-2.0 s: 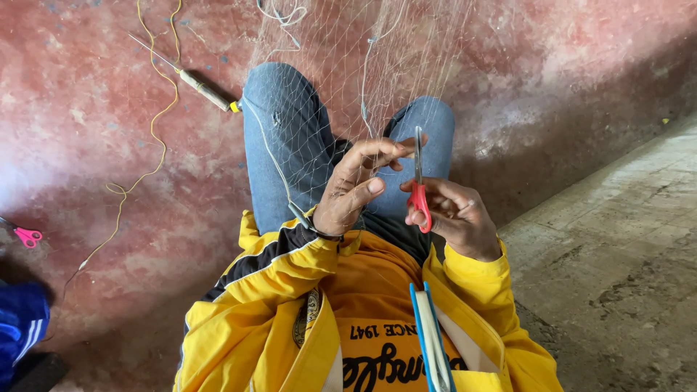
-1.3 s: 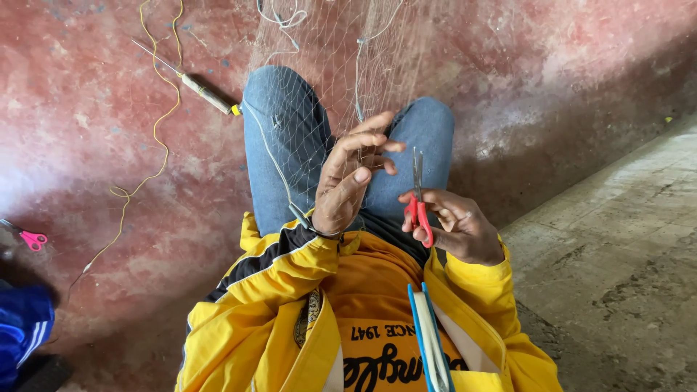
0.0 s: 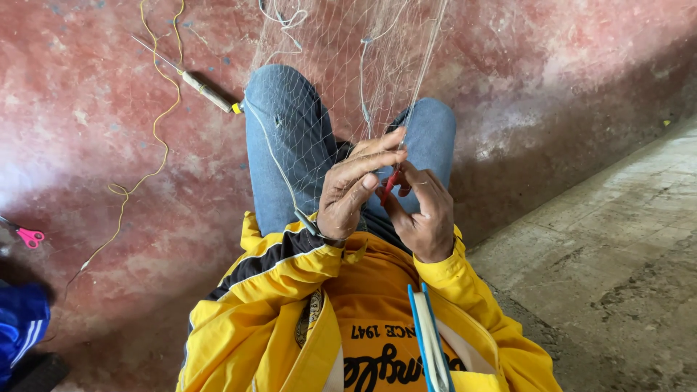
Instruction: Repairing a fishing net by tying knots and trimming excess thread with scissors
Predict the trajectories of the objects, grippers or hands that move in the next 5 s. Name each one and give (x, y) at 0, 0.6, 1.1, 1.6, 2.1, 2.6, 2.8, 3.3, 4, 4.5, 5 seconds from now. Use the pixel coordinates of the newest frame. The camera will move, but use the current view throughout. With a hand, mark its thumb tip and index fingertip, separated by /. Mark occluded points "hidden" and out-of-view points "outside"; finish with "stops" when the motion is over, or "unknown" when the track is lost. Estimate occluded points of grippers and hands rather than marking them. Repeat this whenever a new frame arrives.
red-handled scissors: (393, 174) (397, 171) (405, 182) (412, 163) (482, 157) (475, 192) (455, 189) (424, 193) (425, 194) (455, 162) (449, 157)
fishing net with weighted white cord: (348, 93) (349, 94) (343, 88) (355, 92) (372, 105) (367, 112) (361, 113) (354, 112) (355, 114) (340, 111) (336, 108)
left hand: (374, 177)/(401, 156) (369, 177)/(402, 149) (308, 153)/(356, 110) (331, 153)/(351, 136) (316, 159)/(347, 146) (318, 159)/(325, 158) (319, 170)/(322, 165) (339, 178)/(344, 169) (313, 184)/(318, 191) (332, 186)/(338, 188) (321, 169)/(328, 164)
right hand: (383, 185)/(395, 162) (381, 187)/(390, 166) (385, 212)/(391, 182) (410, 190)/(396, 164) (490, 185)/(466, 150) (480, 228)/(454, 194) (448, 227)/(433, 189) (409, 226)/(405, 193) (414, 224)/(404, 194) (433, 215)/(418, 164) (444, 210)/(425, 165)

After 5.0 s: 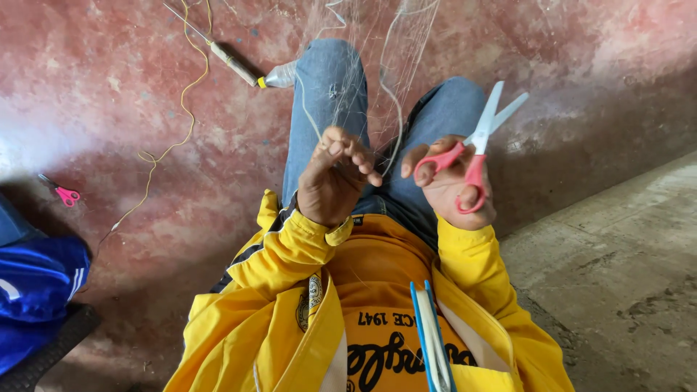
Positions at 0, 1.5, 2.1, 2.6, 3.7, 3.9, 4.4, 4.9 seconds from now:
red-handled scissors: (478, 142) (489, 138) (475, 145) (472, 155) (413, 212) (407, 210) (413, 207) (410, 204)
left hand: (340, 146)/(347, 141) (383, 164)/(367, 156) (373, 168)/(359, 159) (370, 171)/(364, 161) (363, 169)/(364, 160) (369, 170)/(371, 161) (365, 171)/(368, 161) (366, 177)/(370, 165)
right hand: (467, 199)/(451, 149) (479, 193)/(464, 157) (467, 197)/(452, 159) (452, 210)/(438, 157) (419, 246)/(401, 217) (413, 241)/(394, 211) (419, 245)/(398, 212) (418, 235)/(398, 207)

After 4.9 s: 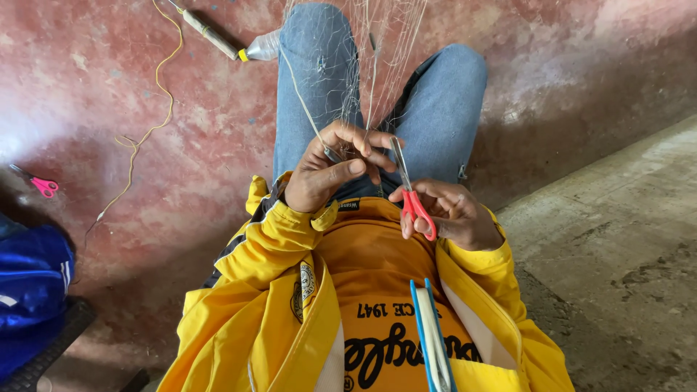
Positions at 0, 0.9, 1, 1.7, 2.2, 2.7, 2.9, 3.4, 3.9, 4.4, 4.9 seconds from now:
red-handled scissors: (409, 192) (437, 176) (452, 142) (403, 166) (382, 153) (378, 144) (380, 141) (404, 118) (503, 125) (462, 169) (443, 177)
fishing net with weighted white cord: (354, 65) (348, 63) (348, 61) (340, 64) (336, 66) (332, 66) (333, 69) (331, 66) (365, 61) (375, 70) (369, 73)
left hand: (362, 166)/(366, 153) (346, 156)/(351, 148) (345, 154)/(351, 146) (336, 167)/(333, 163) (335, 172)/(330, 169) (339, 172)/(336, 170) (341, 173)/(337, 171) (323, 148)/(336, 144) (300, 134)/(311, 127) (321, 136)/(331, 130) (310, 143)/(342, 127)
right hand: (419, 226)/(397, 195) (434, 225)/(408, 184) (438, 185)/(419, 147) (390, 184)/(398, 143) (382, 160)/(383, 132) (378, 151)/(383, 120) (387, 143)/(385, 115) (387, 154)/(387, 121) (495, 164)/(481, 119) (444, 211)/(435, 168) (428, 217)/(417, 176)

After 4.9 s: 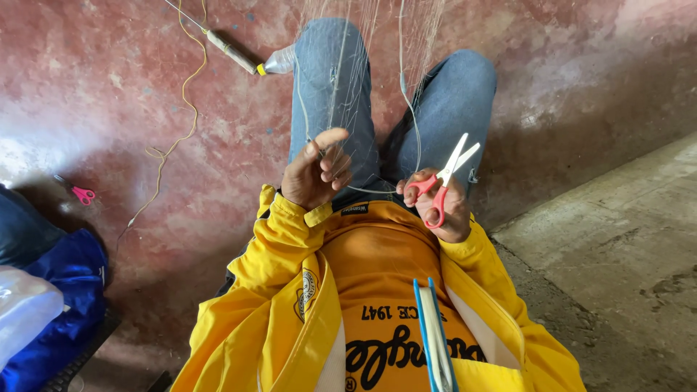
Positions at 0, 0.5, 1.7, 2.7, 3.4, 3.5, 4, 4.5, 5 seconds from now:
red-handled scissors: (444, 177) (443, 181) (393, 161) (382, 154) (407, 158) (397, 156) (383, 147) stops
fishing net with weighted white cord: (368, 78) (370, 78) (345, 78) stops
left hand: (313, 145)/(343, 130) (316, 141)/(329, 145) (322, 151)/(328, 150) (327, 149)/(333, 150) (321, 142)/(327, 144) (325, 143)/(331, 146) (328, 137)/(339, 148) stops
right hand: (429, 217)/(418, 177) (429, 219)/(419, 178) (397, 165)/(401, 143) (386, 155)/(386, 132) (406, 166)/(411, 143) (399, 163)/(404, 137) (388, 150)/(388, 125) (392, 149)/(386, 129) (388, 148)/(391, 126)

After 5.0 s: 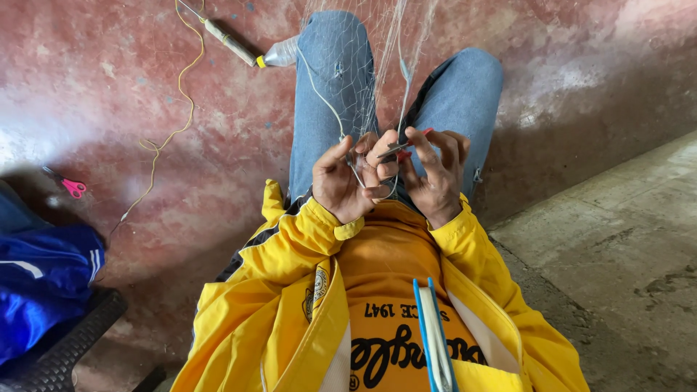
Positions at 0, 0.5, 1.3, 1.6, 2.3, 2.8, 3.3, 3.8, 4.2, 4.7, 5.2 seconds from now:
red-handled scissors: (401, 148) (400, 148) (405, 145) (406, 144) (413, 149) (481, 205) (477, 198) (479, 194) (496, 200) (496, 200) hidden
fishing net with weighted white cord: (363, 76) (362, 76) (361, 75) (364, 75) (366, 73) (346, 67) (326, 57) (333, 45) (356, 54) (399, 38) outside
blue netting needle: (435, 338) (435, 338) (435, 338) (435, 338) (435, 338) (435, 338) (435, 338) (435, 338) (466, 383) (435, 72) (505, 116)
left hand: (349, 139)/(358, 147) (345, 137)/(356, 146) (349, 135)/(360, 143) (346, 134)/(357, 143) (340, 131)/(349, 140) (305, 130)/(316, 134) (274, 138)/(287, 139) (285, 144)/(294, 144) (281, 176)/(290, 180) (300, 217)/(313, 218) (318, 121)/(327, 124)
right hand: (403, 150)/(409, 128) (400, 154)/(408, 128) (402, 149)/(410, 127) (407, 148)/(413, 124) (416, 160)/(419, 132) (472, 227)/(477, 202) (476, 212)/(478, 187) (476, 205)/(492, 171) outside (451, 87)/(401, 79) (505, 120)/(491, 102)

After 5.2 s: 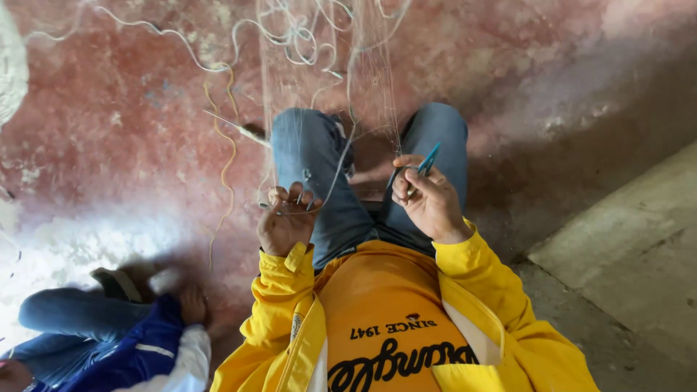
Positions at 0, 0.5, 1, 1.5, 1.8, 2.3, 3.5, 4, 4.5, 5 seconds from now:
fishing net with weighted white cord: (327, 109) (324, 70) (324, 76) (300, 50) (297, 40) (321, 61) (317, 79) (289, 75) (294, 86) (293, 89)
blue netting needle: (426, 164) (430, 156) (443, 178) (403, 184) (402, 183) (418, 189) (418, 189) (395, 197) (399, 190) (400, 184)
left hand: (278, 201)/(283, 202) (269, 159)/(274, 161) (265, 159)/(292, 132) (271, 129)/(274, 124) (244, 118)/(252, 119) (278, 137)/(282, 140) (276, 181)/(279, 180) (234, 181)/(237, 184) (256, 178)/(256, 176) (261, 180)/(258, 182)
right hand: (408, 173)/(398, 161) (412, 163)/(406, 159) (421, 191)/(414, 188) (372, 194)/(369, 191) (368, 188)/(365, 186) (387, 195)/(384, 191) (397, 202)/(390, 201) (371, 212)/(364, 211) (372, 202)/(366, 201) (374, 196)/(369, 194)

